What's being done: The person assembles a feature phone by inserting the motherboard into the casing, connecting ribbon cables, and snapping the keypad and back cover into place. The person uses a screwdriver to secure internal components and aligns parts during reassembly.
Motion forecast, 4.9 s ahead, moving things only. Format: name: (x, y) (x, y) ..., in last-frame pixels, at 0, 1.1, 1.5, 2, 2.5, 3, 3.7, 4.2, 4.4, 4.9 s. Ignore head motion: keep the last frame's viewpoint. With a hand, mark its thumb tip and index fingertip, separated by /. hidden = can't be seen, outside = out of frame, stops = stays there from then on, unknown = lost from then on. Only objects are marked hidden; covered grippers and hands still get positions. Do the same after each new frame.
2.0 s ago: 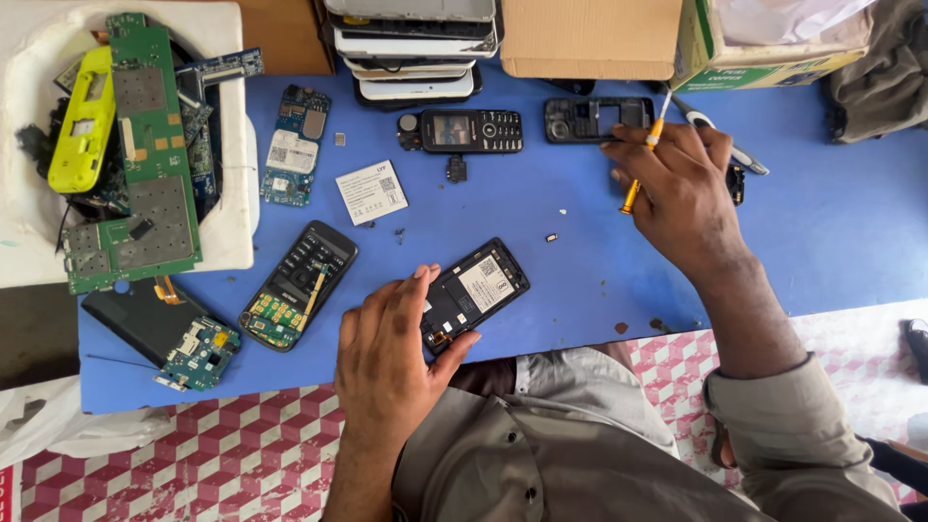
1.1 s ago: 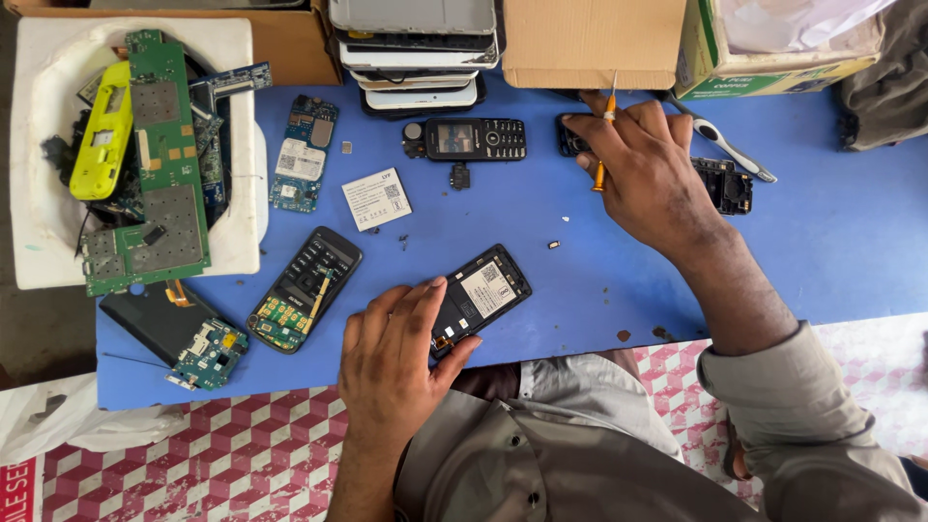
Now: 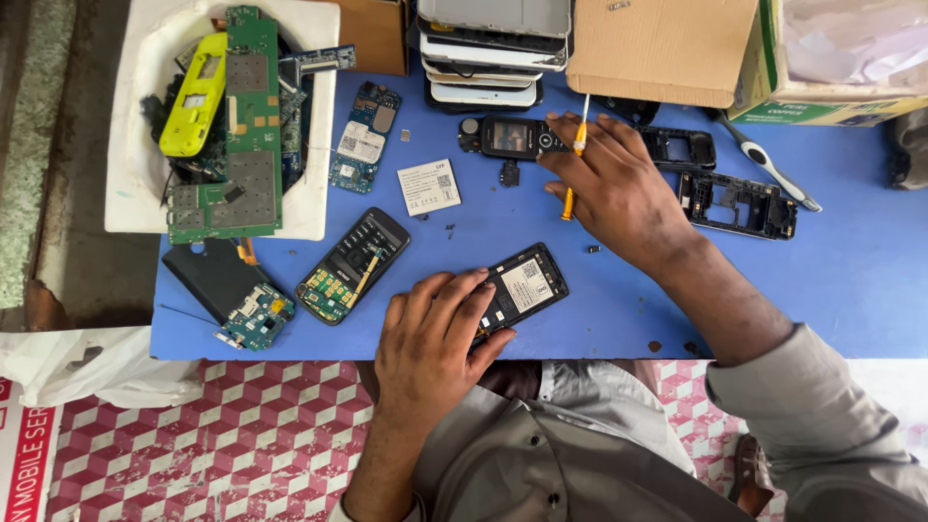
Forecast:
orange precision screwdriver: (577, 157) (821, 233) (843, 209) (813, 237) (593, 178) (587, 147) (746, 233) (753, 246) (766, 251) (781, 262)
blue feature phone motherboard: hidden (509, 161) (509, 161) (509, 161) (509, 161) (517, 159) (650, 207) (645, 223) (647, 230) (670, 234)
black phone faceplate with keypad: (528, 139) (718, 190) (732, 212) stops
black open-backed smartphone with white label: (508, 296) (505, 290) (506, 292) (503, 292) (504, 286) (502, 285) (502, 289) (500, 284) (491, 276) (491, 276)
left hand: (511, 334)/(485, 285) (503, 328)/(476, 288) (501, 329)/(477, 289) (504, 329)/(474, 294) (504, 326)/(479, 288) (505, 325)/(479, 290) (500, 325)/(476, 280) (492, 322)/(468, 272) (514, 323)/(478, 274) (613, 321)/(581, 274)
right hand: (554, 189)/(549, 161) (781, 209)/(783, 217) (795, 199)/(796, 195) (776, 215)/(765, 215) (541, 210)/(550, 176) (535, 191)/(546, 156) (666, 242)/(693, 224) (677, 245)/(706, 232) (696, 237)/(728, 230) (712, 240)/(746, 240)

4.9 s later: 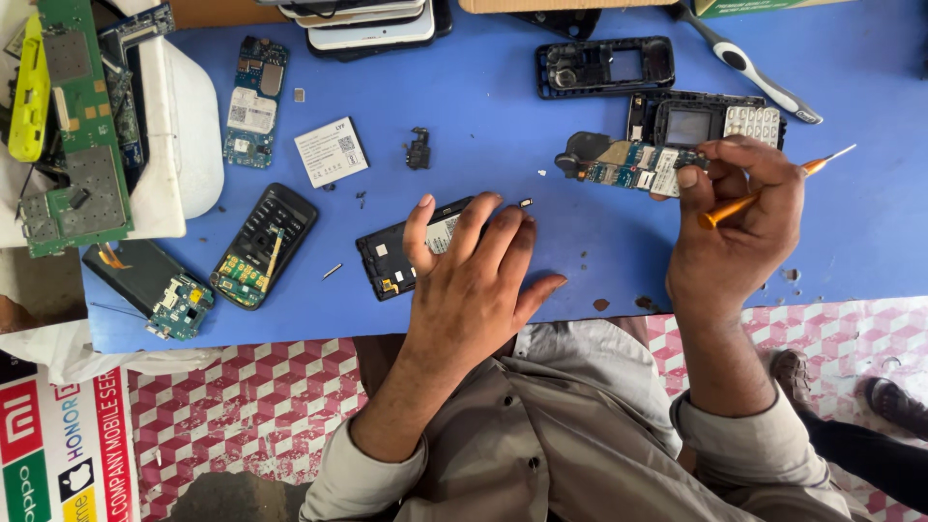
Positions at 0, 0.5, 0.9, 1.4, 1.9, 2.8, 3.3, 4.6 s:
orange precision screwdriver: (773, 188) (763, 196) (718, 219) (703, 218) (715, 227) (642, 239) stops
blue feature phone motherboard: (632, 165) (622, 172) (616, 188) (584, 236) (585, 248) (579, 252) (578, 254) (572, 242)
left hand: (562, 276)/(522, 226) (521, 273)/(479, 222) (442, 272)/(426, 250) (508, 302)/(478, 256) (549, 301)/(528, 234) (542, 275)/(556, 241) (552, 281)/(554, 242) (547, 264)/(544, 237)
right hand: (687, 167)/(728, 163) (683, 175)/(723, 173) (675, 173)/(704, 175) (637, 211)/(657, 211) (642, 226)/(658, 218) (576, 282)/(581, 235) (579, 281)/(586, 236) (573, 275)/(582, 234)

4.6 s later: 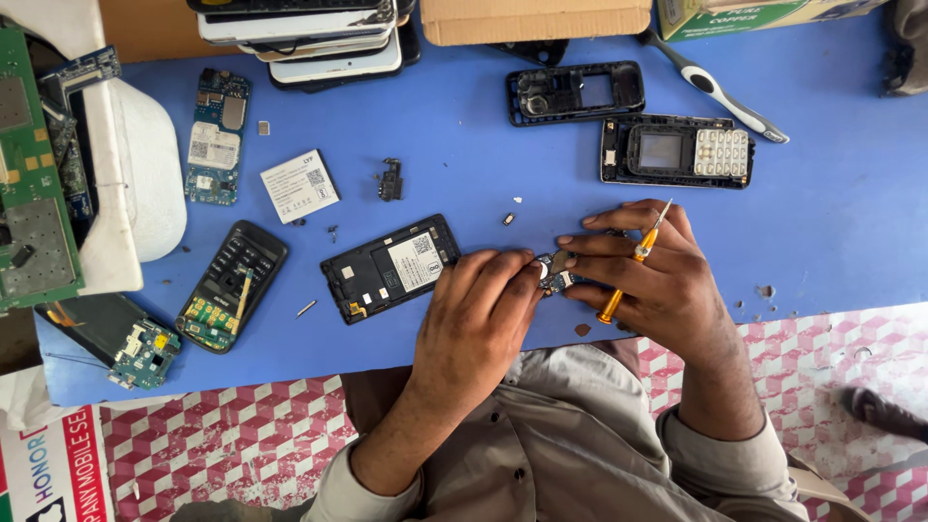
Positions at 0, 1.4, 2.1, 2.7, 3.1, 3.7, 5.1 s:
orange precision screwdriver: (635, 262) (631, 260) (610, 271) (747, 241) (772, 193) (786, 169) (750, 293)
black phone faceplate with keypad: (689, 151) (689, 151) (689, 151) (689, 151) (693, 146) (698, 141) (602, 276)
left hand: (539, 292)/(534, 267) (543, 305)/(556, 276) (527, 303)/(542, 273) (521, 300)/(546, 274) (529, 299)/(548, 272) (521, 291)/(518, 265) (496, 290)/(490, 262)
right hand: (565, 302)/(573, 262) (569, 296)/(590, 260) (563, 284)/(572, 264) (724, 232)/(704, 216) (719, 195)/(728, 178) (711, 200)/(743, 182) (711, 280)/(696, 269)

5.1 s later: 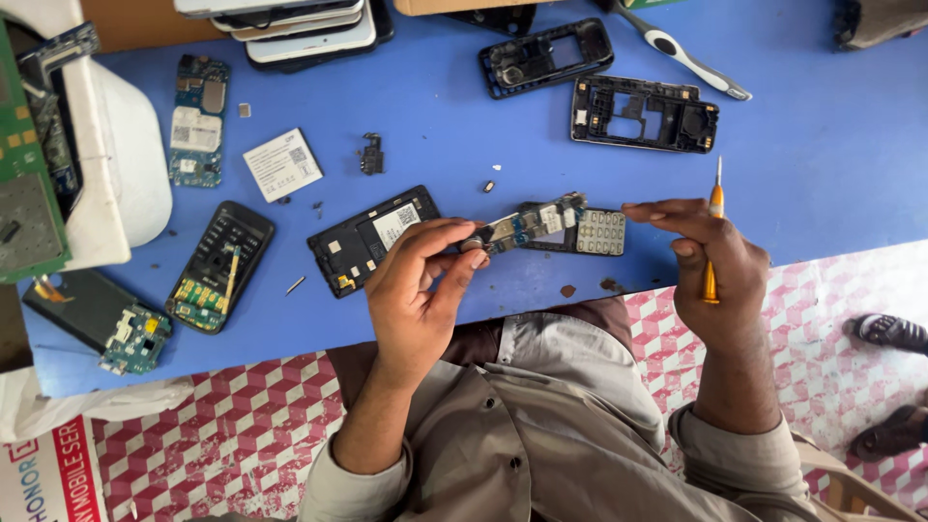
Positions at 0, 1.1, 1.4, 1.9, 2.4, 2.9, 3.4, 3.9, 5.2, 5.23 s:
orange precision screwdriver: (713, 235) (739, 228) (650, 230) (694, 212) (622, 229) (627, 229) (604, 240) (615, 224) (743, 175) (747, 171)
blue feature phone motherboard: (528, 225) (488, 207) (507, 222) (533, 242) (524, 250) (525, 253) (528, 253) (534, 246) (538, 256) (540, 257)
black phone faceplate with keypad: (574, 231) (558, 238) (565, 237) (600, 209) (542, 234) (541, 224) (524, 226) (527, 221) (606, 201) (606, 201)
left hand: (475, 253)/(466, 225) (441, 250)/(423, 220) (459, 252)/(450, 230) (483, 257)/(478, 239) (480, 247)/(470, 222) (471, 255)/(460, 222) (477, 245)/(468, 217) (480, 243)/(474, 219) (500, 257)/(498, 228) (502, 258)/(499, 229)
right hand: (677, 225)/(663, 219) (717, 235)/(703, 211) (567, 259)/(602, 226) (627, 221)/(636, 219) (575, 260)/(577, 243) (600, 242)/(571, 217) (590, 243)/(557, 226) (598, 220)/(569, 221) (677, 164)/(677, 161) (677, 162)/(678, 157)

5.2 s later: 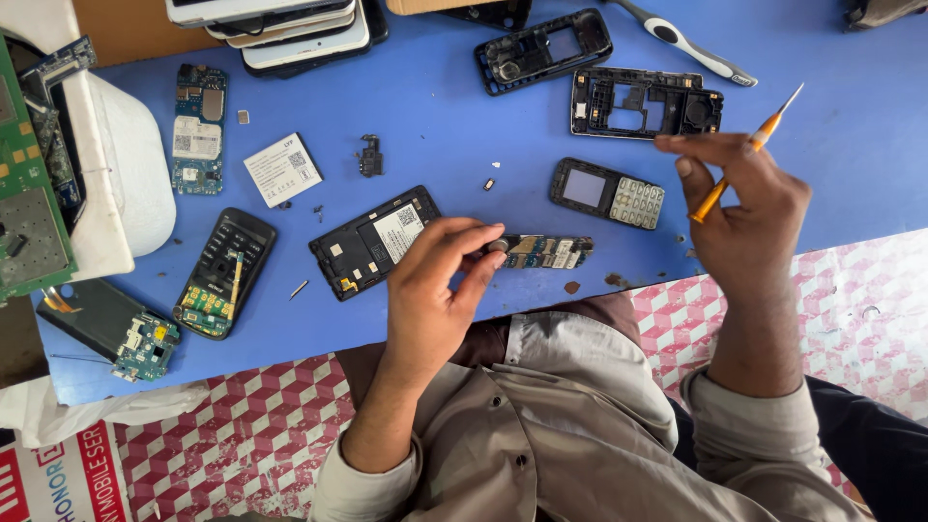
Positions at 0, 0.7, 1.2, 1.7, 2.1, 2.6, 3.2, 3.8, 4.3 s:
orange precision screwdriver: (745, 157) (614, 66) (635, 70) (687, 117) (668, 92) (715, 154) (690, 203) (685, 287) (663, 299)
blue feature phone motherboard: (538, 251) (552, 260) (546, 259) (534, 242) (534, 244) (539, 249) (542, 257) (540, 279) (534, 268)
black phone rear housing: (542, 51) (537, 55) (566, 57) (585, 118) (577, 127) (589, 174) (583, 219) (552, 254) (539, 274)
left hand: (500, 254)/(496, 225) (521, 264)/(512, 238) (529, 268)/(516, 232) (515, 267)/(506, 240) (512, 267)/(503, 237) (495, 262)/(481, 221) (489, 261)/(485, 228) (486, 270)/(493, 243) (471, 261)/(489, 229)
right hand: (674, 151)/(675, 145) (584, 91)/(575, 76) (618, 83)/(608, 91) (630, 150)/(635, 137) (595, 148)/(609, 108) (628, 174)/(639, 164) (635, 212)/(634, 205) (596, 295)/(613, 287) (576, 317)/(599, 317)

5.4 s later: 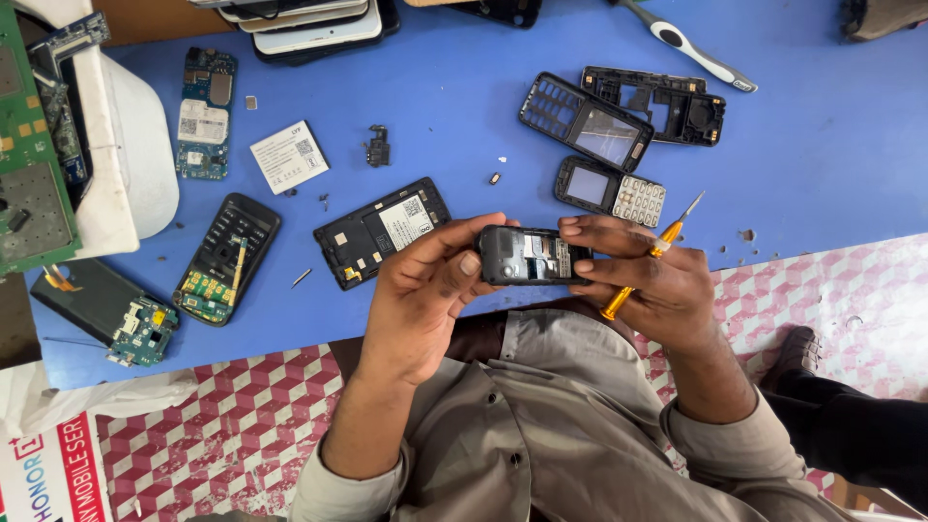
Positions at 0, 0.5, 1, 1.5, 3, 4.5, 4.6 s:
orange precision screwdriver: (652, 258) (626, 254) (607, 268) (598, 260) (623, 257) (597, 261) (597, 262)
blue feature phone motherboard: (538, 260) (525, 246) (536, 264) (527, 267) (540, 295) (519, 284) (518, 284)
black phone rear housing: (539, 257) (530, 234) (530, 252) (521, 256) (541, 291) (517, 274) (516, 274)
left hand: (471, 257)/(491, 222) (483, 237)/(490, 205) (495, 242)/(487, 215) (501, 265)/(498, 225) (518, 309)/(520, 273) (504, 281)/(504, 244) (501, 281)/(504, 243)
right hand: (569, 290)/(584, 262) (555, 281)/(570, 247) (571, 295)/(563, 256) (557, 283)/(553, 252) (537, 298)/(562, 271) (529, 291)/(543, 249) (525, 297)/(543, 250)

